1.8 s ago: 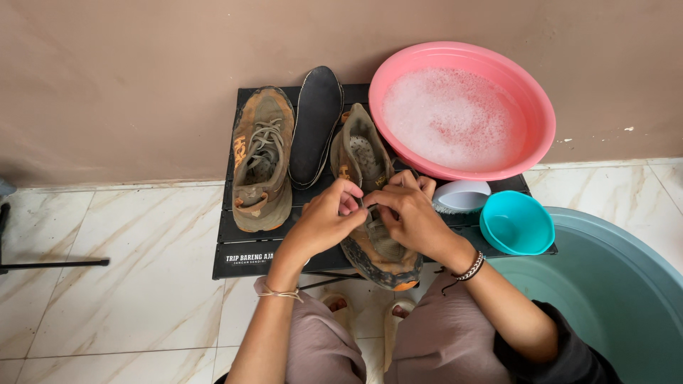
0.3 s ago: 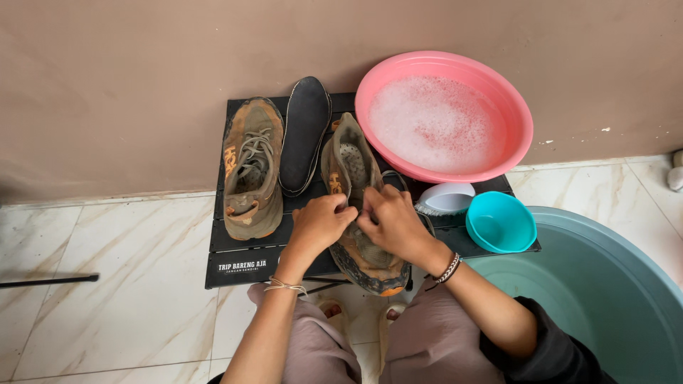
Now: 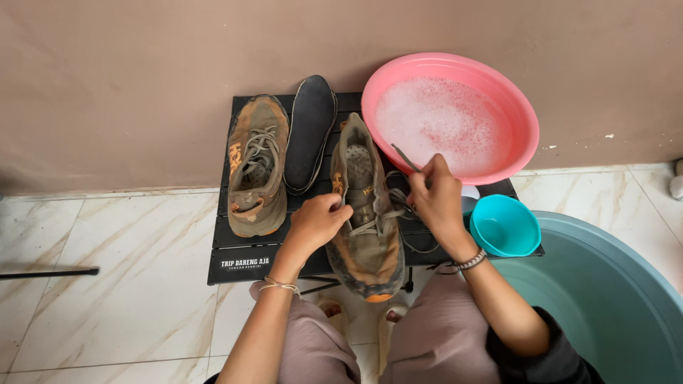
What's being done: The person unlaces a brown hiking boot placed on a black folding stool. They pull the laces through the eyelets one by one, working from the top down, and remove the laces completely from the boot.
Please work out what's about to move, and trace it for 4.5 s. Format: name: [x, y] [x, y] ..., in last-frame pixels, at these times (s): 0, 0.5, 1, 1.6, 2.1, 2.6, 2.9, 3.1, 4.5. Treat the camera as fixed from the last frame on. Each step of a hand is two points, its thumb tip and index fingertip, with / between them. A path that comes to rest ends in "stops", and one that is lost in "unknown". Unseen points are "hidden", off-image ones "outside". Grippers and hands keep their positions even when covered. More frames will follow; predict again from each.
brown hiking boot: [363, 208] [364, 195] [363, 196] [364, 199] [368, 207] [367, 198] [369, 208] [366, 210] [367, 193]
olive shoelace: [393, 211] [383, 212] [387, 214] [382, 218] [377, 216] [385, 219] [379, 216] [367, 205] [389, 221]
left hand: [349, 211]/[336, 223] [374, 222]/[371, 220] [382, 227]/[377, 223] [371, 220]/[375, 223] [355, 218]/[362, 216] [380, 214]/[380, 226] [366, 205]/[370, 212] [314, 178]/[316, 181] [381, 225]/[376, 215]
right hand: [417, 177]/[420, 182] [382, 199]/[393, 197] [392, 194]/[396, 208] [394, 198]/[399, 212] [400, 195]/[405, 206] [392, 197]/[393, 206] [397, 201]/[400, 206] [399, 200]/[401, 205] [393, 196]/[399, 206]

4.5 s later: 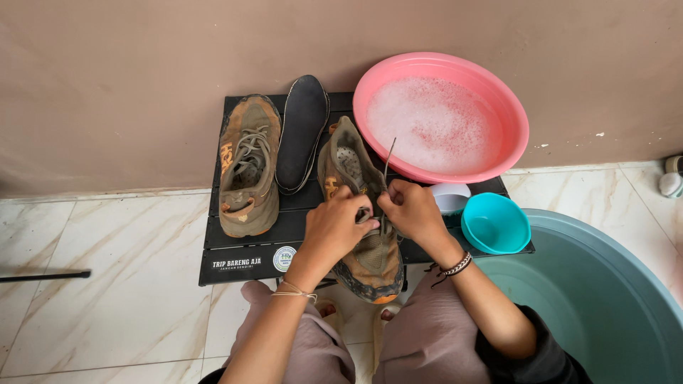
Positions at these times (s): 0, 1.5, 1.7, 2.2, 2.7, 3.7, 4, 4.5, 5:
brown hiking boot: [357, 192] [352, 196] [355, 203] [357, 210] [356, 192] [356, 207] [351, 203] [349, 209] [348, 210]
olive shoelace: [380, 220] [366, 223] [361, 216] [351, 233] [370, 232] [368, 231] [353, 236] stops
left hand: [372, 224]/[367, 214] [361, 214]/[356, 217] [352, 202]/[346, 208] [314, 189]/[302, 189] [360, 220]/[361, 217] [354, 229]/[342, 213] [351, 229]/[335, 220] [345, 226]/[331, 230] [348, 223]/[330, 237]
right hand: [384, 195]/[390, 205] [380, 192]/[387, 204] [380, 192]/[387, 204] [383, 189]/[389, 202] [384, 239]/[381, 227] [375, 221]/[371, 209] [356, 239]/[359, 236] [357, 226]/[360, 225] [355, 238]/[353, 231]

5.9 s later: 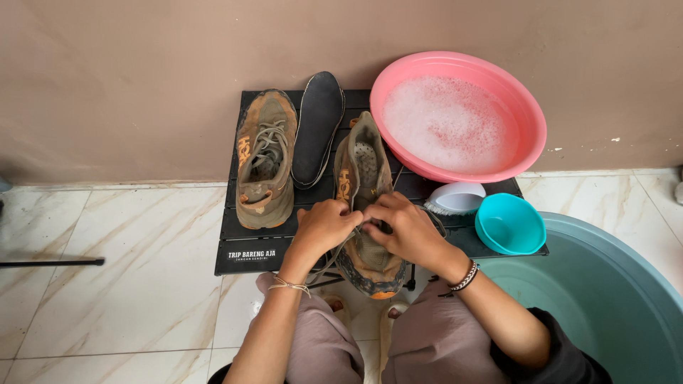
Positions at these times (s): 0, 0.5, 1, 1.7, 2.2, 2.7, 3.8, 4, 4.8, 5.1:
olive shoelace: [357, 228] [375, 217] [356, 235] [353, 236] [354, 231] [359, 228] [363, 225] [377, 211] [362, 228] [375, 234]
right hand: [369, 221]/[365, 219] [405, 188]/[404, 194] [365, 217]/[369, 221] [365, 216]/[372, 221] [371, 226]/[370, 227] [380, 216]/[365, 207] [374, 208]/[371, 206] [397, 184]/[393, 182] [366, 217]/[368, 220] [376, 202]/[376, 206]

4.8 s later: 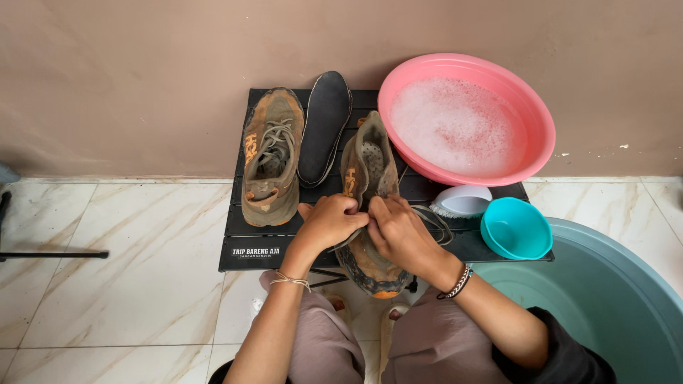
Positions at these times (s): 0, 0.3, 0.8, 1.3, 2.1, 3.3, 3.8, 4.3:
olive shoelace: [367, 228] [380, 235] [432, 219] [441, 223] [394, 250] [402, 231] [401, 225] [399, 249]
left hand: [370, 215]/[350, 229] [370, 212]/[347, 229] [373, 221]/[353, 231] [370, 227]/[356, 234] [382, 234]/[374, 225] [395, 216]/[393, 214] [392, 208]/[387, 209] [407, 218]/[400, 222]
right hand: [371, 218]/[373, 220] [382, 203]/[382, 207] [372, 228]/[376, 227] [384, 226]/[381, 229] [386, 219]/[409, 213] [400, 210]/[402, 215] [397, 211]/[397, 216] [408, 234]/[401, 221]

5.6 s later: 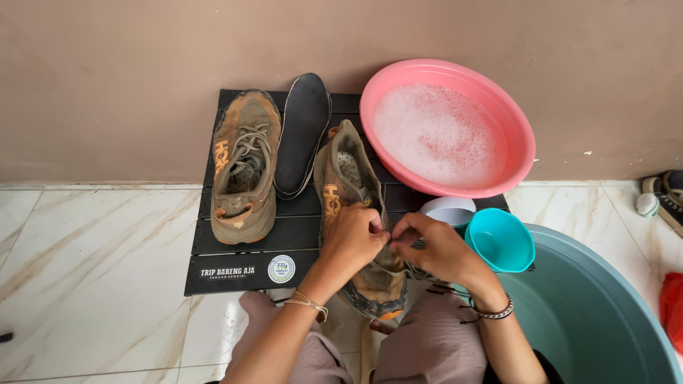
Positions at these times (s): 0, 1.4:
left hand: [385, 236]/[378, 239] [372, 257]/[360, 238]

